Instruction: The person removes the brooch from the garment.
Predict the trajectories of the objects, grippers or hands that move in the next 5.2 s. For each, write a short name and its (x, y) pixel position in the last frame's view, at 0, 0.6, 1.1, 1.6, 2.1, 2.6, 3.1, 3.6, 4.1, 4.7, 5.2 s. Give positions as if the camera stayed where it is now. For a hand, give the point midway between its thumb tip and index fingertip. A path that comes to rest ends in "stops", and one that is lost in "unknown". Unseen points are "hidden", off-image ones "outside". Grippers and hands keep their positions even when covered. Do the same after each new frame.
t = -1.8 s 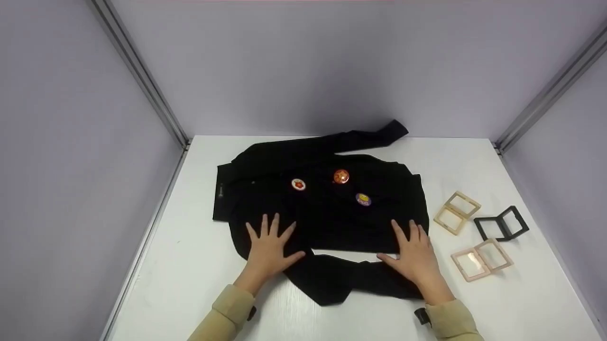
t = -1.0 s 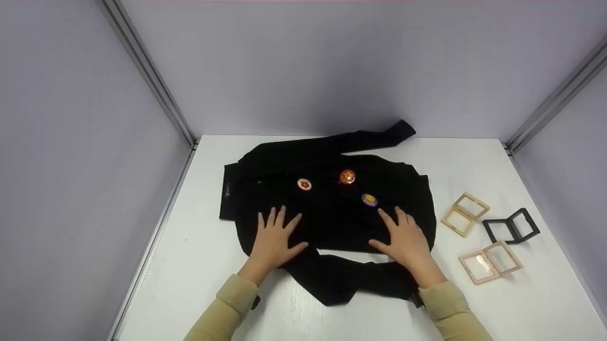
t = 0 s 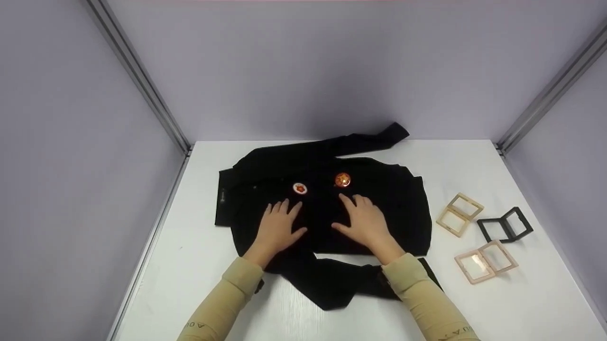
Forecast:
left hand: (301, 215) (298, 205) (292, 197) (290, 192) (291, 193) (292, 194) (293, 191) (295, 191) stops
right hand: (335, 209) (320, 200) (317, 194) (311, 192) (308, 187) (306, 192) (304, 196) (301, 196) (303, 195) (308, 191) (305, 189)

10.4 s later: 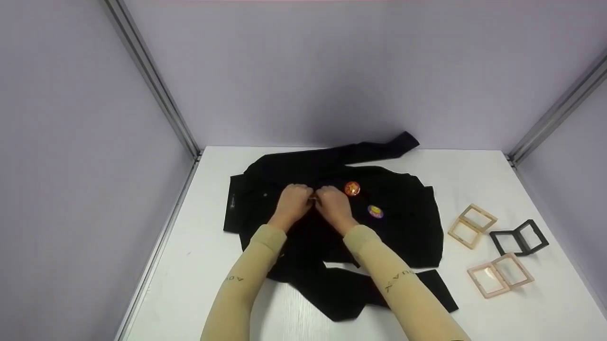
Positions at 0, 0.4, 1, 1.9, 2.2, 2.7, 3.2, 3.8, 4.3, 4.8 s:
white brooch with red flower: (314, 198) (314, 196) (316, 193) (323, 194) (325, 195) (329, 199) stops
left hand: (307, 198) (307, 197) (311, 194) (317, 194) (320, 193) (323, 198) stops
right hand: (317, 199) (316, 196) (318, 193) (323, 196) (326, 197) (329, 201) stops

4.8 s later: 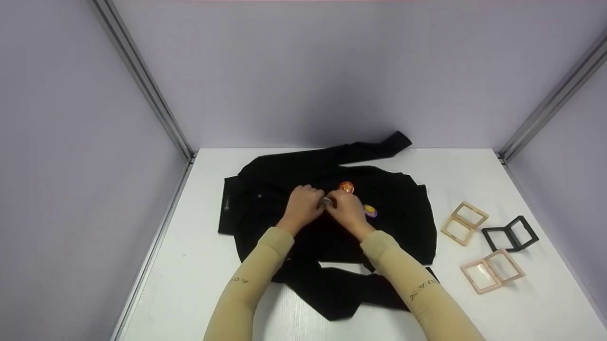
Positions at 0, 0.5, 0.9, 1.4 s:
right hand: (326, 202) (327, 203) (330, 201) (338, 199)

